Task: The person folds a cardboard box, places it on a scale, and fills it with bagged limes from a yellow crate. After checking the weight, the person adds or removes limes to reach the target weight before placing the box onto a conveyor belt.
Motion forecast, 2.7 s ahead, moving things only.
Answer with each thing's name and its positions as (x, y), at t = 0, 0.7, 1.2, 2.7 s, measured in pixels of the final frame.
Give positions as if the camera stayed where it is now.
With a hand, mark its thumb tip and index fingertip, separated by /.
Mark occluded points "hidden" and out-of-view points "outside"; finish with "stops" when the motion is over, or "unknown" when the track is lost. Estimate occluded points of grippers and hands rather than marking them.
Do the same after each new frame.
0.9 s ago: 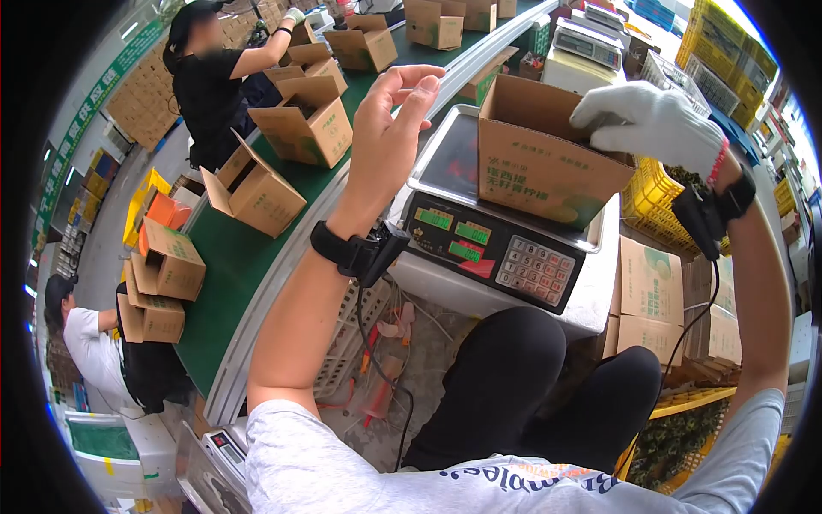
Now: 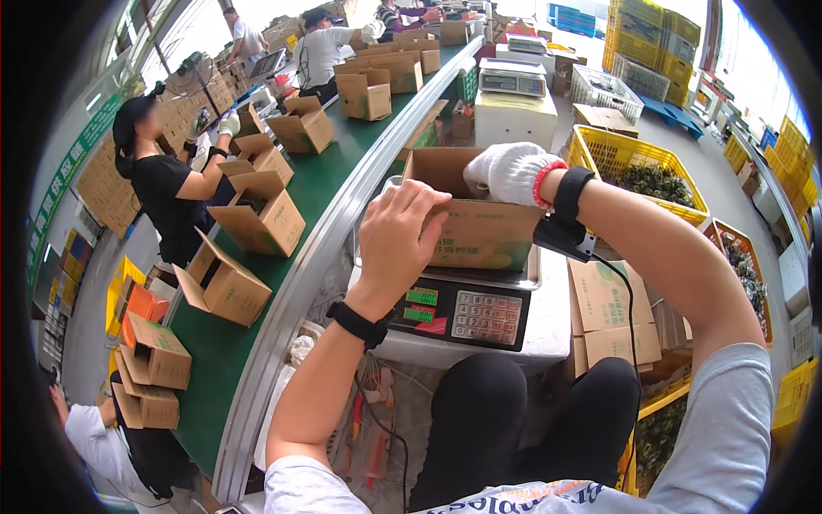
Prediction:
left hand: (443, 217)/(446, 201) (451, 232)/(441, 207) (479, 248)/(479, 238) (539, 390)/(533, 369)
right hand: (492, 192)/(485, 185) (731, 357)/(730, 337) (675, 446)/(677, 437) (618, 455)/(627, 443)

